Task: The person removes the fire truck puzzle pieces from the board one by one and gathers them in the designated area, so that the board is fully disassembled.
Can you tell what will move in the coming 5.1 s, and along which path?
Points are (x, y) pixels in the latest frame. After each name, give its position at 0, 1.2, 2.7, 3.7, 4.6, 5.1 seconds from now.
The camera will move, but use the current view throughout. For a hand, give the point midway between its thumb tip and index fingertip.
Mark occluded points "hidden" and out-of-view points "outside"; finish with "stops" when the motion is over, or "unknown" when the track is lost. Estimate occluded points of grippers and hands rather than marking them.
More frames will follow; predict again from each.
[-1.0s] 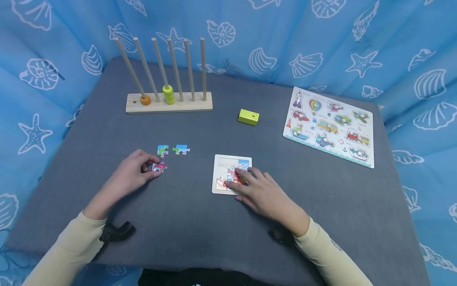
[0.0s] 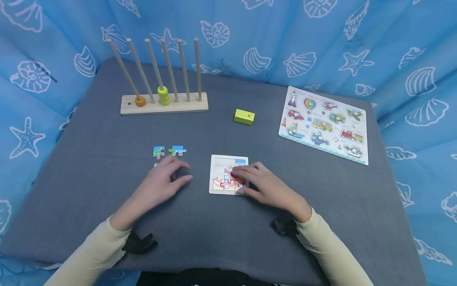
jigsaw piece with red and white striped cone: (218, 184) (218, 184) (219, 183) (154, 188) stops
left hand: (195, 173) (224, 181) (226, 180) (160, 182) (161, 186) (212, 186)

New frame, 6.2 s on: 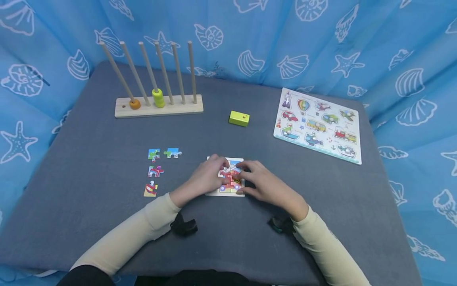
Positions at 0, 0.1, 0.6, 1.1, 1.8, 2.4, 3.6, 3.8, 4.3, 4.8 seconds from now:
red and blue jigsaw piece with truck body: (226, 176) (226, 175) (226, 175) (227, 176) (227, 175) (226, 174) (170, 174) (170, 173) stops
left hand: (233, 175) (233, 175) (234, 171) (234, 168) (234, 167) (232, 163) (180, 165) (178, 167) (179, 172) (180, 172)
right hand: (241, 187) (242, 187) (241, 187) (238, 195) (234, 198) stops

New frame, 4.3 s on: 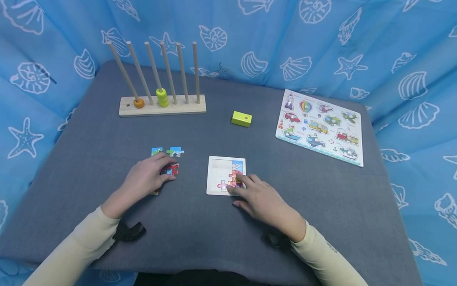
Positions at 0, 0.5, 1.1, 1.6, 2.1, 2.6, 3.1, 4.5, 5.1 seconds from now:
jigsaw piece with red chassis and wheel: (224, 186) (224, 186) (224, 186) (224, 186) (224, 186) (226, 185) (226, 182) (172, 190) (171, 190)
left hand: (181, 170) (182, 171) (225, 184) (232, 187) (232, 186) (232, 187) (234, 184) (176, 191) (174, 191)
right hand: (235, 196) (235, 196) (244, 183) (242, 179) stops

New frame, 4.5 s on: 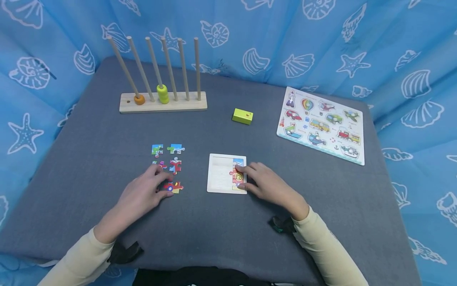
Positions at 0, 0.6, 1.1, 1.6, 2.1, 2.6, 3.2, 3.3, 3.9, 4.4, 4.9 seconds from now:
blue corner jigsaw piece with ladder: (238, 161) (238, 161) (238, 161) (238, 161) (238, 161) (238, 161) (240, 164) (239, 164) (239, 163) (241, 162) (219, 151)
left hand: (177, 189) (175, 189) (173, 188) (217, 166) (239, 163) (238, 160) (242, 161) (241, 163) (239, 158) (248, 159) (223, 148)
right hand: (242, 178) (242, 178) (242, 178) (241, 184) (243, 187) stops

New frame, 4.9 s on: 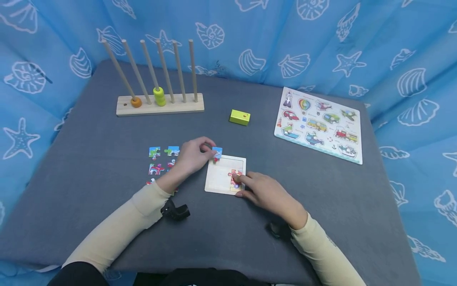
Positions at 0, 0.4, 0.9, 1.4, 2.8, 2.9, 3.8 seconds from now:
blue corner jigsaw piece with ladder: (216, 153) (194, 152) stops
jigsaw piece with red and yellow arch: (235, 174) (235, 174) (235, 174) (235, 174) (236, 177) (237, 177) (218, 172)
left hand: (220, 149) (197, 148) (199, 150) (199, 152) (240, 173) (240, 173) (222, 167)

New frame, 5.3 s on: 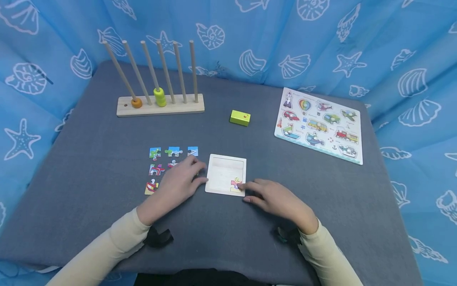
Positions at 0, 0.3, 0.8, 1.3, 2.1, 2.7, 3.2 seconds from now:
yellow corner jigsaw piece with wheel: (236, 186) (236, 186) (236, 186) (238, 185) (212, 182) (191, 189) (191, 190)
left hand: (212, 176) (227, 187) (237, 184) (245, 184) (216, 175) (194, 182) (200, 192)
right hand: (246, 195) (245, 184) (246, 179) unknown

